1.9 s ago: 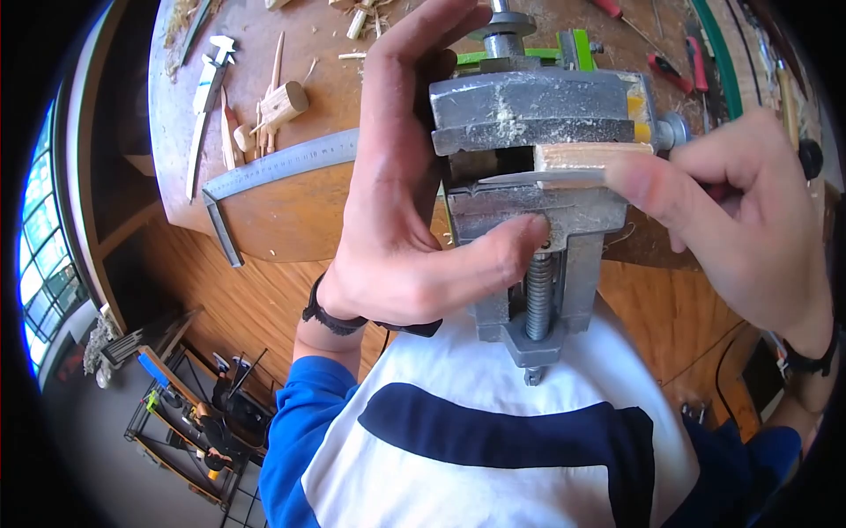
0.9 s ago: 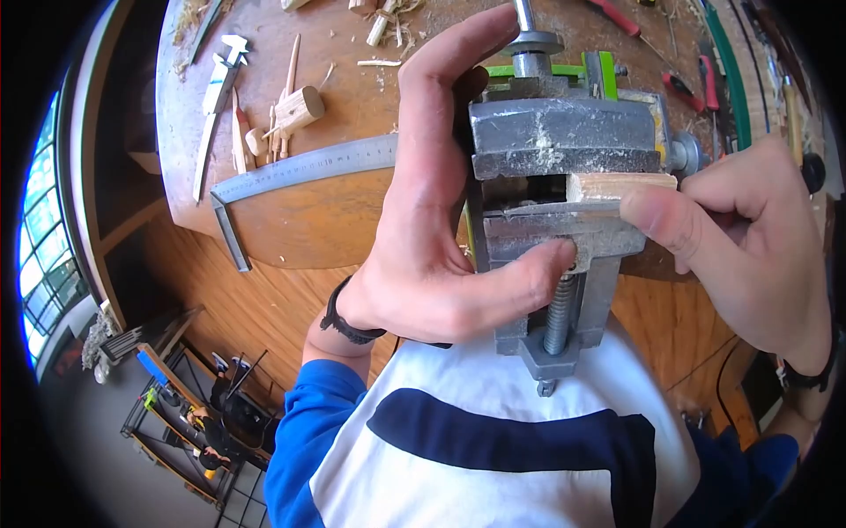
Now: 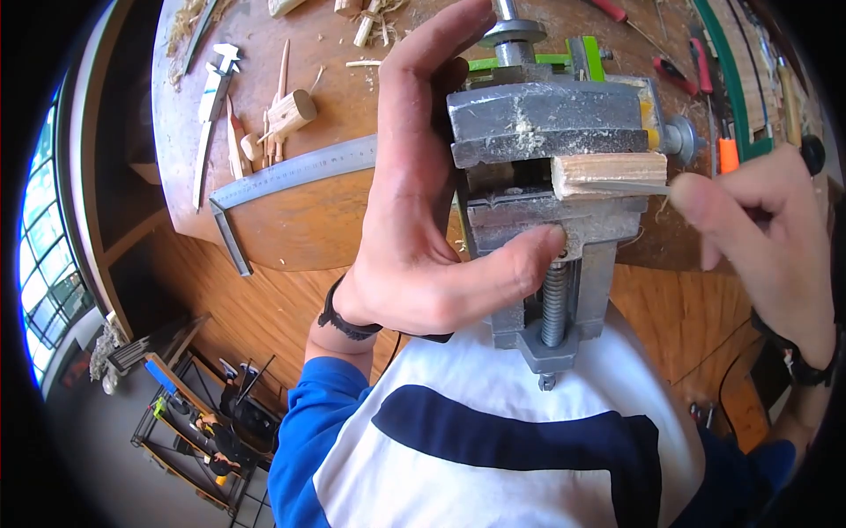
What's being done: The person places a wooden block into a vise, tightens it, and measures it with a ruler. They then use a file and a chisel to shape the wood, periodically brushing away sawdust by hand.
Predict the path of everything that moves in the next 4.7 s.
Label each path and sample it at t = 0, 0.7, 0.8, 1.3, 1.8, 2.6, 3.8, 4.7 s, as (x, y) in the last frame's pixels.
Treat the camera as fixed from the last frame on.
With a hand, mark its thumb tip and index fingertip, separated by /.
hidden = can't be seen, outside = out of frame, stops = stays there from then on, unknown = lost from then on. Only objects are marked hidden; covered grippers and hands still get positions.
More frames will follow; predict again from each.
slim metal needle file: (641, 189) (594, 183) (557, 183) (557, 181) (607, 180) (619, 168) (619, 162) (633, 172)
right hand: (672, 206)/(713, 260) (673, 216)/(708, 267) (667, 220)/(701, 272) (665, 216)/(697, 269) (658, 225)/(686, 274) (690, 222)/(708, 271) (693, 223)/(706, 270) (702, 215)/(712, 263)

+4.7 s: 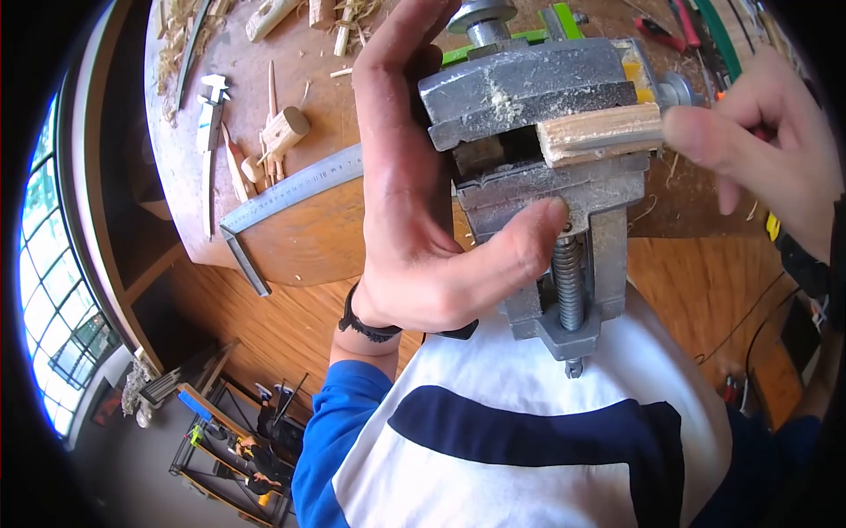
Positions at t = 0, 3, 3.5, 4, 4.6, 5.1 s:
slim metal needle file: (637, 137) (641, 145) (647, 149) (735, 57) (611, 147) (629, 113)
right hand: (716, 172)/(733, 223) (748, 144)/(763, 195) (752, 132)/(765, 179) (756, 78)/(762, 140) (695, 162)/(697, 170) (711, 126)/(711, 137)

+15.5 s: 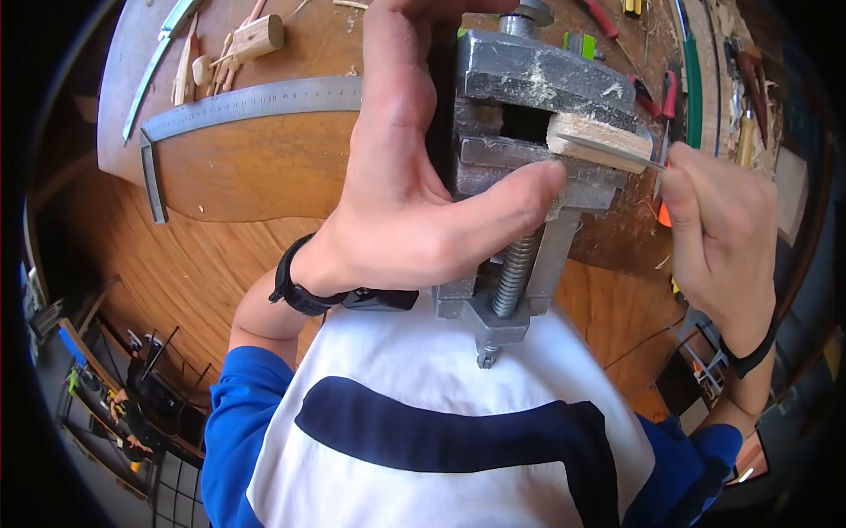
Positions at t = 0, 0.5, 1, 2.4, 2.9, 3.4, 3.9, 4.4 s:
slim metal needle file: (627, 156) (627, 159) (634, 169) (611, 168) (601, 162) (621, 172) (602, 167) (624, 178)
right hand: (666, 166)/(694, 199) (671, 172)/(696, 201) (671, 179)/(696, 201) (660, 176)/(693, 205) (660, 174)/(693, 202) (671, 186)/(695, 206) (656, 178)/(690, 200) (664, 183)/(690, 197)

